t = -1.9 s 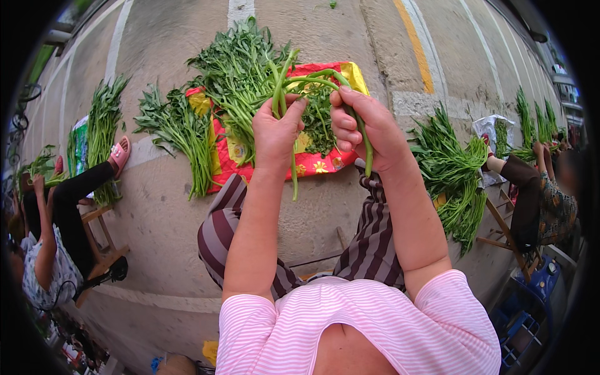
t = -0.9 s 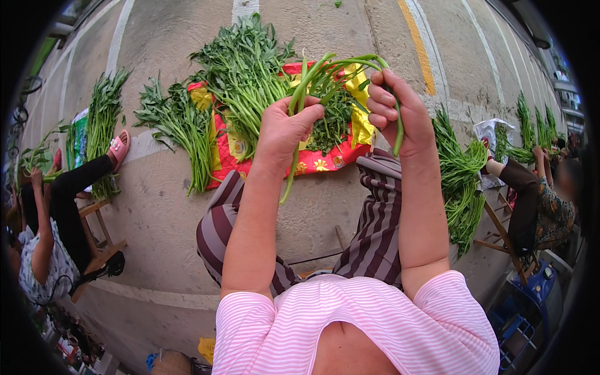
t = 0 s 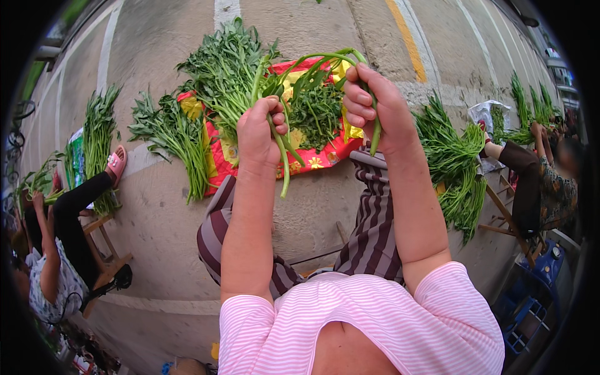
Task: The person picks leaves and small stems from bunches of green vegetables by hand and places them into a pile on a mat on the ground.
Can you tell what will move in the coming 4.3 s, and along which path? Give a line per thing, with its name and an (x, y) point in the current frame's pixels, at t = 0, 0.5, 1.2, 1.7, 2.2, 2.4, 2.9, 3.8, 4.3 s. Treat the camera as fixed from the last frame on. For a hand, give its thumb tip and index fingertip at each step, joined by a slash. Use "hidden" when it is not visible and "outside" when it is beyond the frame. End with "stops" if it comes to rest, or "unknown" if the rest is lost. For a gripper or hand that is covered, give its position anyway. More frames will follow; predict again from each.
bunch of green water spinach stems: (337, 58) (371, 59) (321, 95) (347, 61) (341, 60) (345, 63) (315, 97) (308, 86) (316, 96)
left hand: (274, 100)/(275, 97) (290, 91)/(308, 90) (305, 91)/(313, 89) (274, 84)/(286, 81) (284, 85)/(294, 90) (265, 84)/(289, 79) (259, 87)/(282, 75) (277, 94)/(279, 98) (267, 92)/(270, 94)
right hand: (363, 67)/(349, 78) (381, 64)/(364, 71) (333, 97)/(328, 101) (366, 70)/(351, 75) (369, 70)/(354, 77) (361, 70)/(350, 81) (313, 102)/(309, 109) (312, 108)/(325, 106) (322, 101)/(321, 110)

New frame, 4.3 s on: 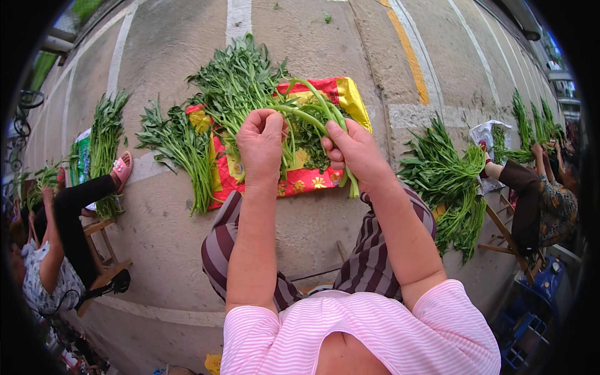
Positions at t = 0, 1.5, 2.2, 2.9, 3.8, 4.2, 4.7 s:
bunch of green water spinach stems: (323, 120) (353, 94) (320, 103) (289, 111) (267, 105) (260, 94) (237, 95)
left hand: (277, 113)/(280, 116) (302, 121)/(299, 116) (301, 115)/(306, 122) (286, 131)/(287, 126) (272, 121)/(269, 111) (267, 111)/(265, 108) (242, 109)/(242, 109)
right hand: (329, 125)/(328, 134) (352, 107)/(344, 105) (320, 126)/(322, 122) (345, 113)/(344, 110) (341, 108)/(328, 106) (335, 108)/(326, 106) (344, 113)/(345, 108)

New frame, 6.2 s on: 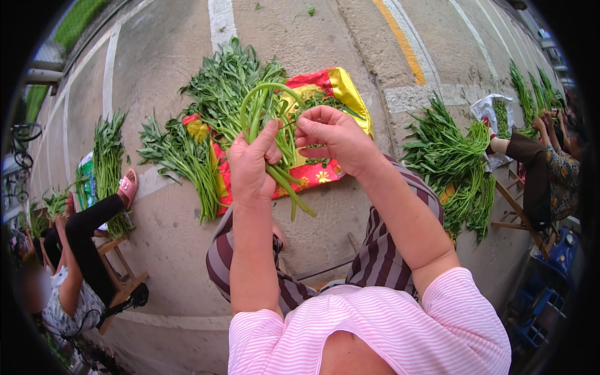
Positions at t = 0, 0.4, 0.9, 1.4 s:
bunch of green water spinach stems: (253, 122) (251, 117) (280, 99) (308, 95)
left hand: (273, 123)/(270, 121) (271, 121)/(267, 116) (287, 122)/(272, 103) (294, 127)/(293, 105)
right hand: (302, 120)/(301, 122) (343, 86)/(338, 88) (351, 84)/(349, 77) (331, 92)/(327, 84)

